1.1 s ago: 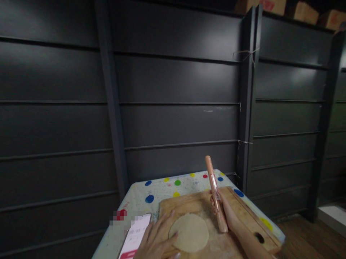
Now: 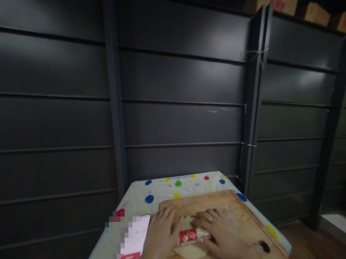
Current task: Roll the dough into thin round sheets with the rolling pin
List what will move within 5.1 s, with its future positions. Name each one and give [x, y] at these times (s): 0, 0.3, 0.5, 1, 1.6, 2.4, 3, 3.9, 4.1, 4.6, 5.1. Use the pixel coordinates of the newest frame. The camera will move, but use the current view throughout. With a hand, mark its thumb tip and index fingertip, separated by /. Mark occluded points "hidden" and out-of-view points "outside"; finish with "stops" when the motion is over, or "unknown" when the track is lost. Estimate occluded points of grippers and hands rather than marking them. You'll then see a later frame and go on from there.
wooden rolling pin with red label: [194, 235] [194, 233] [193, 228] [192, 221] [193, 232] [192, 220] [195, 232] [194, 229] [192, 216] [194, 227] [193, 215]
left hand: [179, 221]/[177, 211] [180, 217]/[178, 209] [181, 209]/[181, 204] [177, 195]/[178, 196] [181, 217]/[179, 210] [174, 195]/[174, 190] [182, 225]/[177, 207] [183, 221]/[177, 206] [178, 199]/[176, 192] [181, 220]/[180, 211] [180, 201]/[178, 193]
right hand: [199, 245]/[191, 225] [212, 223]/[205, 215] [208, 213]/[203, 208] [203, 199]/[201, 197] [208, 224]/[201, 214] [203, 201]/[199, 199] [208, 219]/[201, 214] [205, 214]/[200, 210] [202, 199]/[198, 197] [205, 213]/[199, 210] [202, 195]/[201, 194]

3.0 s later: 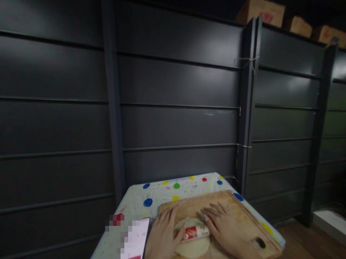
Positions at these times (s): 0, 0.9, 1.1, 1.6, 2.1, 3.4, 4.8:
wooden rolling pin with red label: [195, 232] [194, 229] [191, 217] [193, 227] [192, 216] [191, 218] [181, 230]
left hand: [182, 226]/[176, 209] [183, 222]/[176, 208] [177, 201]/[175, 195] [181, 222]/[180, 213] [179, 202]/[177, 195] [176, 209]/[176, 200] unknown
right hand: [207, 219]/[200, 214] [204, 214]/[199, 211] [201, 200]/[197, 198] [204, 213]/[198, 211] [201, 197]/[200, 195] [203, 204]/[199, 203] [186, 205]/[180, 204]

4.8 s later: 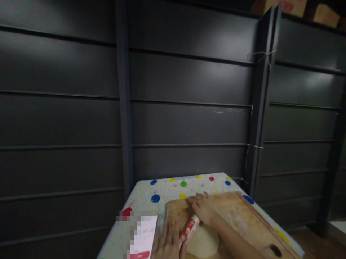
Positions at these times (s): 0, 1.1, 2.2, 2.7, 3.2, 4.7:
wooden rolling pin with red label: [189, 229] [182, 219] [190, 221] [195, 229] [192, 229] [187, 245]
right hand: [194, 204]/[187, 203] [193, 200]/[188, 195] [199, 208]/[192, 203] [206, 221]/[198, 209] [207, 233]/[198, 218] [197, 253]/[194, 234]

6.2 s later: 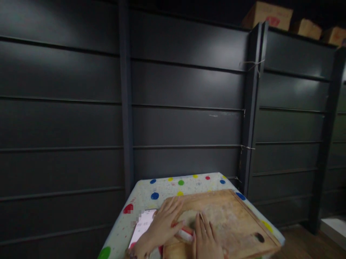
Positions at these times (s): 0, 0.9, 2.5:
wooden rolling pin with red label: [184, 233] [183, 232] [190, 221]
left hand: [183, 223]/[183, 204] [178, 215]/[182, 204] [187, 208]/[189, 200]
right hand: [196, 236]/[193, 220] [192, 235]/[190, 223] [200, 215]/[194, 204]

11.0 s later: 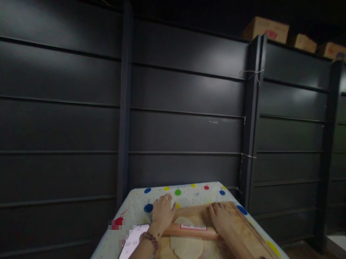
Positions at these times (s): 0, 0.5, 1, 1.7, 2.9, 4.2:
wooden rolling pin with red label: [193, 231] [193, 231] [192, 239] [192, 232] [193, 251] [193, 251]
left hand: [174, 202]/[173, 198] [175, 205]/[171, 204] [176, 226]/[179, 220] [175, 212]/[172, 201] [175, 241]/[179, 225] [180, 233]/[184, 222]
right hand: [213, 208]/[212, 208] [219, 214]/[213, 207] [218, 229]/[209, 218] [210, 211]/[208, 208] [215, 250]/[206, 237] [216, 252]/[210, 238]

